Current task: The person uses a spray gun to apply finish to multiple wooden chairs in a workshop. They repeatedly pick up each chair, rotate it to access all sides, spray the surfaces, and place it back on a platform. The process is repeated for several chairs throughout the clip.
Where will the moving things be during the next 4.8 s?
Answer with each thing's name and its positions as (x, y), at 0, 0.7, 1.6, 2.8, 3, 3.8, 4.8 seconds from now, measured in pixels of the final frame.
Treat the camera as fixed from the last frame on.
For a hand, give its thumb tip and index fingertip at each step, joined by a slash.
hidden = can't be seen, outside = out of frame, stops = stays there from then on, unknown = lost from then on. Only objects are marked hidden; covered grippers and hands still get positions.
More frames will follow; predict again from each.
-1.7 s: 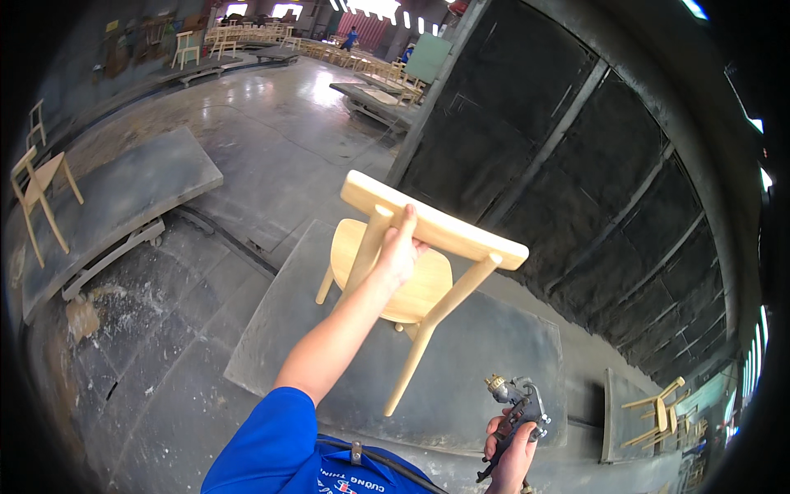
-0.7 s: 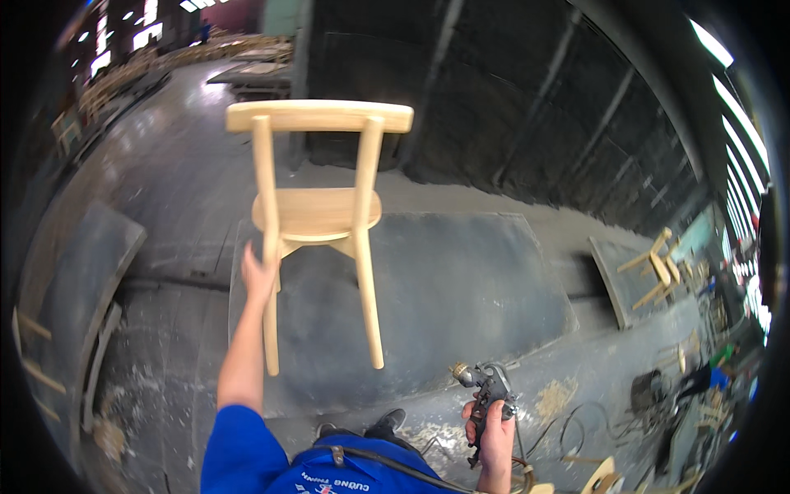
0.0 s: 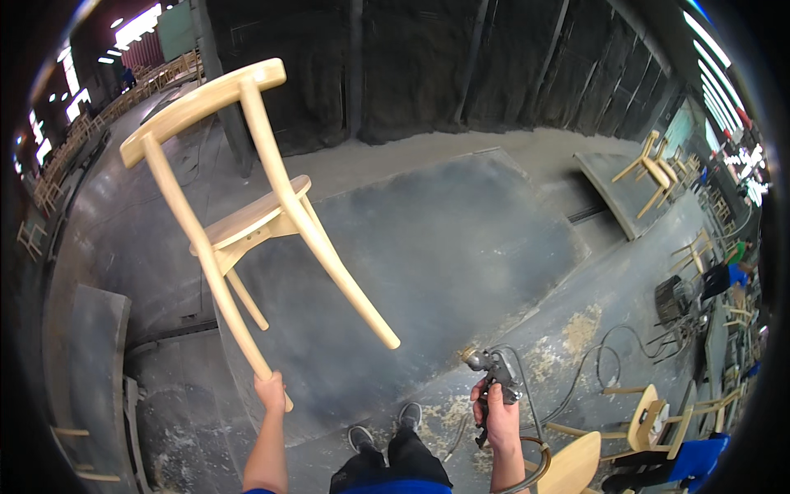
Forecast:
light wooden chair: (251, 225) (252, 224) (273, 203) (270, 201) (273, 196) (275, 197) (263, 186)
metal spray gun: (495, 377) (474, 325) (411, 372) (368, 351) (371, 345) (349, 332) (366, 334)
dark spray gun hose: (541, 469) (514, 400) (447, 450) (414, 428) (413, 425) (387, 418) (428, 424)
left hand: (275, 369)/(268, 370) (271, 370)/(265, 370) (259, 330)/(250, 328) (259, 323)/(250, 322) (255, 319)/(247, 317) (252, 308)/(245, 308) (271, 325)/(258, 325)
right hand: (494, 382)/(478, 386) (479, 327)/(465, 337) (408, 380)/(403, 383) (368, 357)/(358, 364) (371, 349)/(362, 356) (347, 336)/(333, 342) (350, 351)/(352, 341)

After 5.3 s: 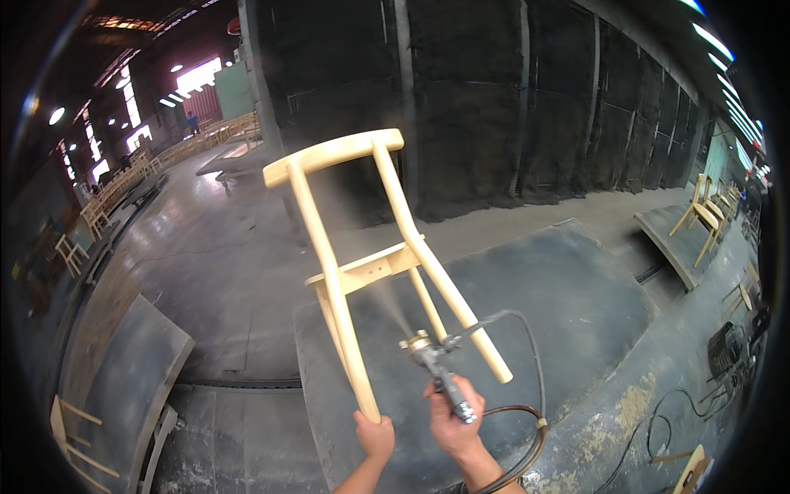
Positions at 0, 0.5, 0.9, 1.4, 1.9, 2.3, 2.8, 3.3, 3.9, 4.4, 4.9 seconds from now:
light wooden chair: (368, 269) (397, 267) (400, 265) (414, 258) (415, 261) (416, 263) (422, 282) (459, 316) stops
metal spray gun: (439, 370) (577, 304) (580, 332) (573, 332) (567, 335) (592, 397) (623, 463) outside hidden (691, 461) (681, 412)
dark spray gun hose: (528, 459) (617, 387) (620, 367) (616, 386) (614, 390) (637, 454) hidden hidden hidden hidden hidden
left hand: (382, 418)/(366, 415) (384, 427)/(368, 424) (376, 430)/(364, 429) (369, 424)/(357, 420) (375, 429)/(358, 421) (384, 427)/(368, 421) (427, 441)/(407, 436) (444, 415)/(427, 412) outside outside (638, 489)/outside
right hand: (430, 390)/(437, 381) (579, 316)/(566, 321) (590, 330)/(572, 340) (582, 333)/(562, 343) (573, 335)/(559, 349) (596, 395)/(586, 409) (630, 462)/(613, 476) outside unknown

